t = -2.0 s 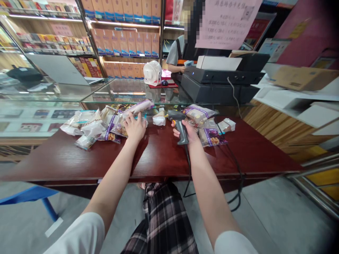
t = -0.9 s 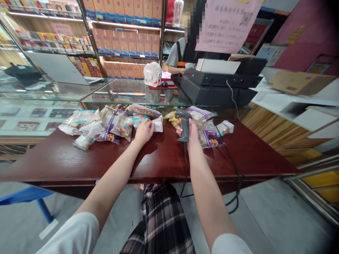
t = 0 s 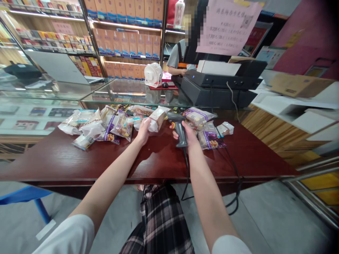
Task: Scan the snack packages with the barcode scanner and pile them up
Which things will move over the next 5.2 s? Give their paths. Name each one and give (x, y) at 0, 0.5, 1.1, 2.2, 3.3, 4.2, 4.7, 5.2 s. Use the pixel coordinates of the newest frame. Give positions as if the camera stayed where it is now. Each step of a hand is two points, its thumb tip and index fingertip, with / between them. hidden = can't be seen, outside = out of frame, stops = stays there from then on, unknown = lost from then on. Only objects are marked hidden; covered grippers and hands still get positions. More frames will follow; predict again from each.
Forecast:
black barcode scanner: (179, 127) (177, 128) (179, 128) (180, 130) (177, 130) (184, 128) (191, 125) (188, 126)
purple-trimmed snack bag: (141, 111) (141, 111) (141, 111) (145, 121) (125, 122) (104, 119) stops
white snack packet: (157, 119) (155, 115) (153, 114) (150, 129) stops
yellow-edged snack packet: hidden hidden hidden hidden hidden hidden (171, 115) (162, 116)
left hand: (150, 119)/(151, 119) (155, 123)/(149, 116) (154, 123)/(149, 113) (130, 118)/(130, 119) (148, 135)/(146, 127) (135, 112)/(133, 111) (170, 120)/(170, 110) (164, 120)/(162, 116)
right hand: (181, 121)/(174, 124) (176, 122)/(173, 126) (178, 122)/(174, 125) (180, 123)/(176, 126) (178, 125)/(174, 127) (186, 120)/(180, 124) (194, 120)/(186, 122) (191, 120)/(183, 122)

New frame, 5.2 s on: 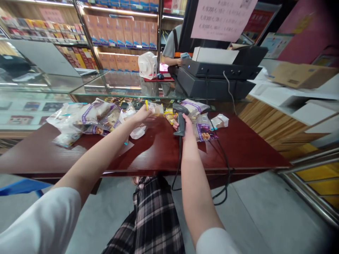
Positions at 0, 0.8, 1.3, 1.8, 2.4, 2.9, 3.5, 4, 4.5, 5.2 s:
black barcode scanner: (181, 119) (166, 122) (167, 122) (170, 119) (171, 120) (192, 133) (195, 135) (194, 135) (193, 135) (189, 140)
yellow-edged snack packet: (154, 109) (145, 114) (145, 114) (114, 106) (115, 110) stops
yellow-edged snack packet: hidden hidden hidden hidden hidden (175, 119) (175, 119) (168, 125) (156, 117) (161, 120)
left hand: (156, 112)/(155, 108) (143, 119)/(141, 110) (142, 120)/(140, 110) (124, 115)/(126, 107) (147, 125)/(147, 117) (145, 130)/(151, 122) (174, 130)/(174, 118) (174, 130)/(169, 123) (149, 117)/(152, 114) (153, 117)/(157, 116)
right hand: (183, 112)/(176, 114) (165, 118)/(163, 121) (165, 117)/(163, 122) (169, 114)/(167, 117) (170, 113)/(168, 118) (189, 130)/(188, 130) (194, 130)/(191, 133) (193, 131)/(191, 134) (193, 133)/(188, 135) (188, 137)/(184, 135)

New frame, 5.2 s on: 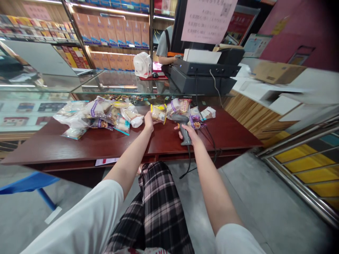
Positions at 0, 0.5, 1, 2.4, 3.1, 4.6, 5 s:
yellow-edged snack packet: (158, 114) (158, 114) (146, 103) (116, 111) stops
purple-trimmed snack bag: (174, 108) (174, 108) (174, 108) (174, 108) (165, 107) (166, 114) (164, 113)
left hand: (151, 111)/(154, 110) (151, 111)/(154, 111) (144, 107)/(145, 102) (165, 114)/(163, 109) (161, 112)/(160, 109) (165, 123)/(157, 109) (162, 119)/(159, 107)
right hand: (182, 125)/(179, 125) (182, 124)/(179, 128) (184, 121)/(180, 125) (188, 121)/(183, 124) stops

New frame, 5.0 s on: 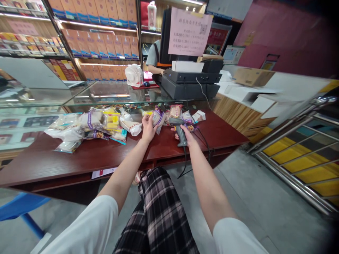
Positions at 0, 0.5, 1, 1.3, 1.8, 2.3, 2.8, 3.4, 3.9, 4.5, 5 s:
yellow-edged snack packet: (147, 113) (147, 113) (147, 113) (147, 113) (147, 113) (147, 113) (147, 113) (156, 113) (155, 114) (157, 114) (157, 121)
purple-trimmed snack bag: (158, 119) (161, 117) (156, 118) (156, 116) (148, 109) (114, 114) (117, 116) stops
left hand: (157, 126)/(153, 114) (155, 126)/(154, 114) (152, 124)/(146, 113) (152, 123)/(148, 114) (137, 108)/(140, 105) (126, 127)/(129, 120) (143, 124)/(140, 120) (153, 120)/(152, 111) (152, 122)/(150, 116) (155, 116)/(157, 116) (157, 124)/(155, 122)

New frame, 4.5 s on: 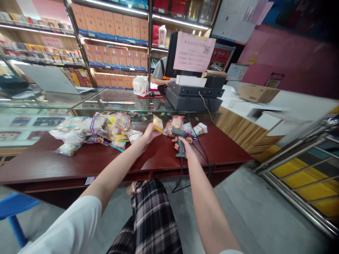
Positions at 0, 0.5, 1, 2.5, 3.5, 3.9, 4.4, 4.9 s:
yellow-edged snack packet: (158, 123) (158, 131) (158, 131) (151, 127) (134, 127) (133, 127) (136, 129) (136, 129)
left hand: (156, 125)/(158, 124) (157, 133)/(156, 131) (155, 136)/(155, 131) (147, 132)/(148, 127) (149, 136)/(146, 128) (147, 136)/(143, 128) (163, 138)/(164, 131) (169, 137)/(166, 134)
right hand: (178, 136)/(177, 139) (179, 137)/(177, 140) (178, 137)/(173, 141) (179, 137)/(177, 139) (178, 137)/(176, 140) (178, 137)/(176, 140) (181, 135)/(179, 139) (188, 134)/(184, 137)

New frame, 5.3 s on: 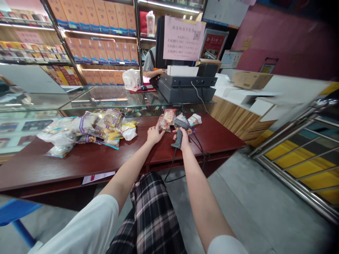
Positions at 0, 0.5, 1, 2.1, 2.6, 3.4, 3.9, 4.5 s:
red and clear snack bag: (162, 123) (159, 125) (155, 124) (156, 123) (159, 118) (165, 118) (163, 116) (141, 122)
left hand: (163, 131)/(158, 124) (155, 128)/(154, 125) (156, 127)/(148, 122) (159, 130)/(149, 123) (157, 129)/(151, 116) (159, 130)/(162, 119) (159, 129)/(161, 121) (148, 126)/(142, 116)

